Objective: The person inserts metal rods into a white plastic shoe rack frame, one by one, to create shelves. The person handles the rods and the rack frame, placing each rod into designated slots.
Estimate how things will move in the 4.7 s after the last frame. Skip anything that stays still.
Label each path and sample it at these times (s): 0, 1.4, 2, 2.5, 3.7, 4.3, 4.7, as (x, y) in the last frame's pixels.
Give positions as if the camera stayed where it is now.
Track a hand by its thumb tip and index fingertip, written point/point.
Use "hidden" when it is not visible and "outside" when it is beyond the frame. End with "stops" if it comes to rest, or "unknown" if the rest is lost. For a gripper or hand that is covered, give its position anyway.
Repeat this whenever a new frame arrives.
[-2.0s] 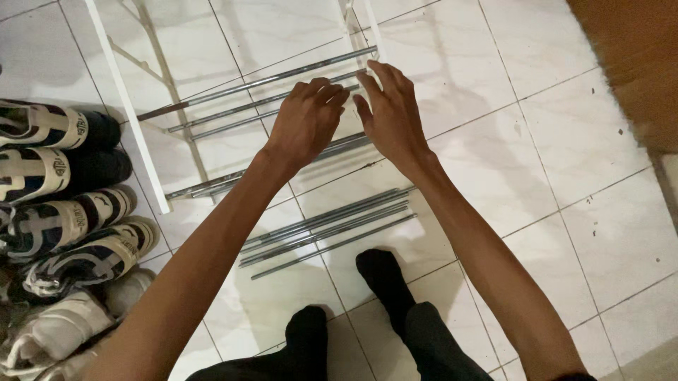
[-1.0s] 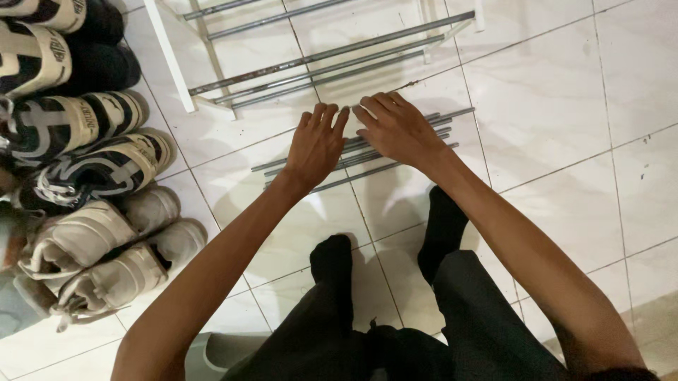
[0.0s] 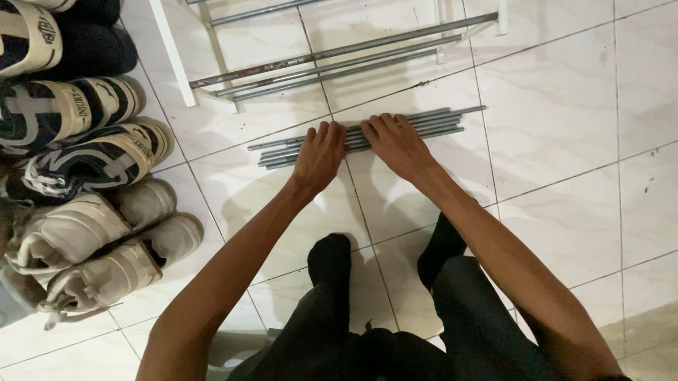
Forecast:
white plastic shoe rack with metal bars: (328, 26) (328, 26) (328, 26) (328, 26) outside outside outside
gray metal rod: hidden hidden (345, 82) (300, 18) outside outside outside
bundle of gray metal rods: (360, 138) (346, 96) (320, 88) stops
left hand: (341, 153)/(336, 131) (318, 109)/(320, 100) (318, 94)/(321, 84) (249, 48)/(246, 21) outside outside outside
right hand: (380, 141)/(366, 120) (361, 106)/(360, 91) (338, 89)/(344, 78) (285, 28)/(298, 16) outside outside outside

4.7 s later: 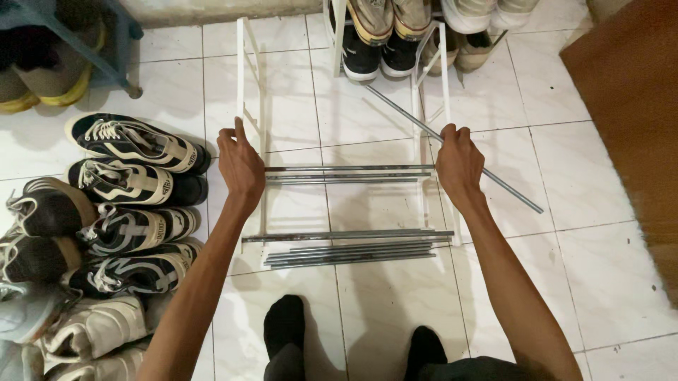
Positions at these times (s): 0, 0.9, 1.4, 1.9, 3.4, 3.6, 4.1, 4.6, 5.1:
white plastic shoe rack with metal bars: (347, 161) (345, 170) (344, 156) (337, 161) (342, 131) (336, 115) (328, 109) (329, 120) (336, 127)
gray metal rod: (456, 148) (459, 146) (460, 157) (447, 175) (381, 116) (368, 96) (353, 77) (360, 85) (362, 92)
left hand: (241, 151)/(234, 119) (224, 161)/(204, 138) (230, 174)/(210, 160) (227, 187)/(214, 184) (256, 89)/(214, 66) (261, 91)/(219, 69) (261, 89)/(218, 67) (265, 97)/(222, 68) (261, 115)/(226, 74)
right hand: (449, 147)/(447, 136) (453, 155)/(471, 141) (451, 160)/(468, 152) (429, 175)/(451, 165) (368, 115)/(367, 103) (356, 97)/(354, 90) (348, 83)/(341, 72) (332, 83)/(337, 81) (333, 89)/(334, 84)

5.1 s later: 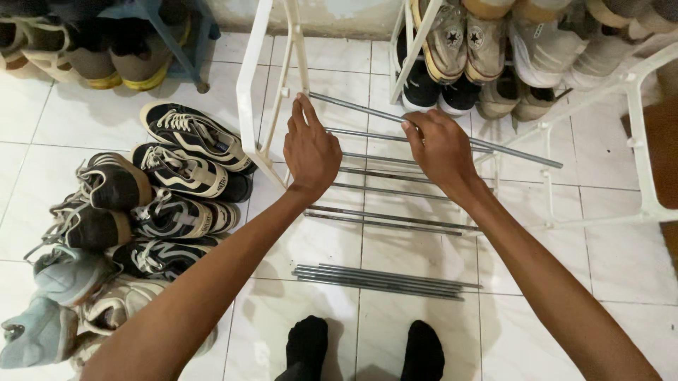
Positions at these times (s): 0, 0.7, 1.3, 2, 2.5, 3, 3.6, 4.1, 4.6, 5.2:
gray metal rod: (434, 129) (433, 126) (436, 113) (428, 132) (437, 109) (428, 110) stops
right hand: (405, 123)/(406, 118) (402, 119)/(403, 118) (406, 108)/(408, 105) (398, 121)/(399, 122) (397, 105)/(398, 97) (392, 105)/(392, 99) (378, 111)/(385, 105) (382, 105)/(387, 110) (373, 105)/(380, 102) (369, 105)/(377, 107)

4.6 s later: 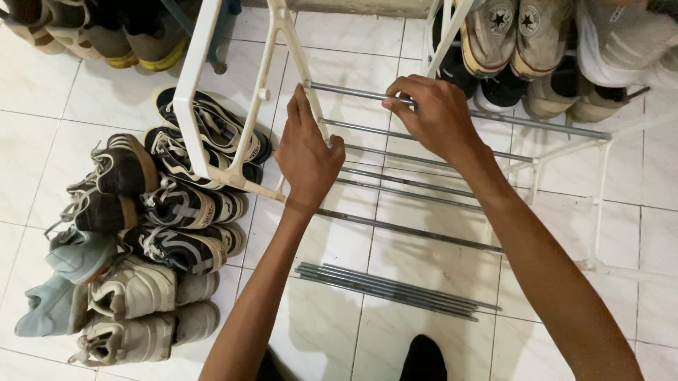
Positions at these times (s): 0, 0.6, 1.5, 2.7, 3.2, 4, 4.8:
white plastic shoe rack with metal bars: (408, 161) (407, 163) (415, 155) (385, 163) stops
gray metal rod: (459, 110) (454, 112) (442, 102) (416, 85) (410, 87) (417, 83) (413, 87)
left hand: (334, 140)/(297, 86) (333, 144)/(296, 85) (334, 127)/(299, 80) (532, 98)/(556, 90) (543, 104)/(551, 95) (541, 103)/(532, 95) (543, 101)/(526, 97)
right hand: (383, 103)/(392, 98) (379, 102)/(388, 104) (387, 84)/(397, 94) (549, 145)/(582, 99) (546, 148)/(572, 104) (553, 139)/(580, 103) (555, 114)/(579, 95)

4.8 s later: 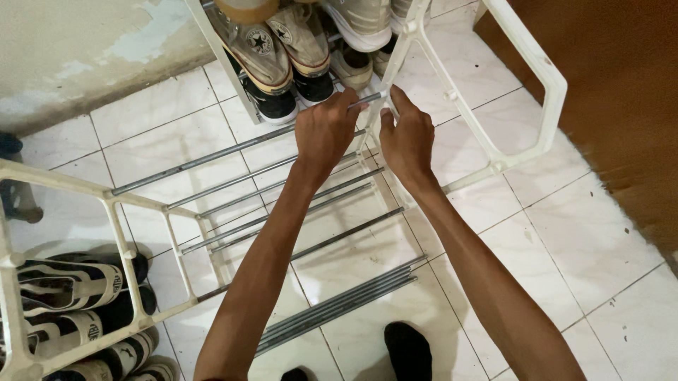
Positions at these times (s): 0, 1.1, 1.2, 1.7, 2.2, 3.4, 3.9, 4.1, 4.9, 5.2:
bundle of gray metal rods: (339, 307) (339, 307) (339, 307) (339, 307) (339, 307) (339, 307) (345, 337) (344, 330) (319, 292) (308, 282)
left hand: (367, 104)/(352, 107) (366, 94)/(355, 90) (362, 95)/(354, 90) (313, 204)/(302, 182) (308, 275)/(288, 225) (327, 333)/(322, 308) (343, 360)/(336, 325) (338, 342)/(334, 324) (316, 299)/(308, 289) (305, 285)/(299, 276)
right hand: (384, 108)/(393, 83) (389, 102)/(387, 79) (391, 101)/(387, 77) (331, 240)/(322, 192) (343, 260)/(318, 217) (343, 349)/(337, 321) (361, 358)/(349, 325) (362, 334)/(353, 320) (337, 291)/(335, 278) (328, 276)/(324, 265)

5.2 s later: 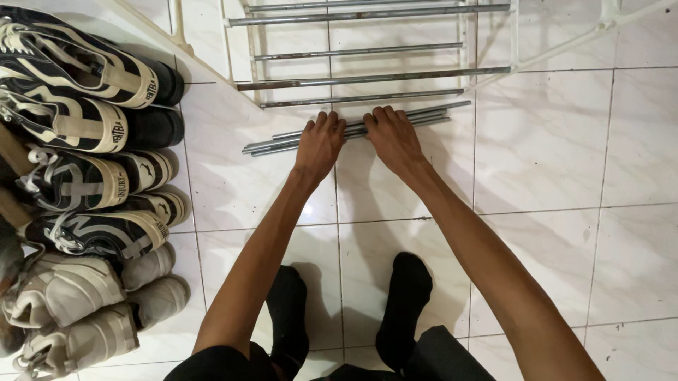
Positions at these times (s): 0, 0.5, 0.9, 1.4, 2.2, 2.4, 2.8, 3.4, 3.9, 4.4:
white plastic shoe rack with metal bars: (362, 37) (362, 37) (362, 37) (362, 37) (362, 37) (362, 37) (362, 37) (362, 37) outside (338, 2)
gray metal rod: hidden hidden (343, 122) (337, 104) (378, 1) outside outside outside outside outside
bundle of gray metal rods: (353, 130) (347, 122) (334, 143) stops
left hand: (342, 139)/(339, 126) (333, 126)/(333, 123) (332, 126)/(332, 123) (341, 115)/(341, 104) (213, 49)/outside outside outside outside (146, 58)/outside (164, 52)/outside
right hand: (369, 137)/(370, 123) (365, 126)/(365, 115) (361, 123)/(359, 111) (360, 112)/(369, 105) (404, 25)/(403, 5) outside outside outside outside outside

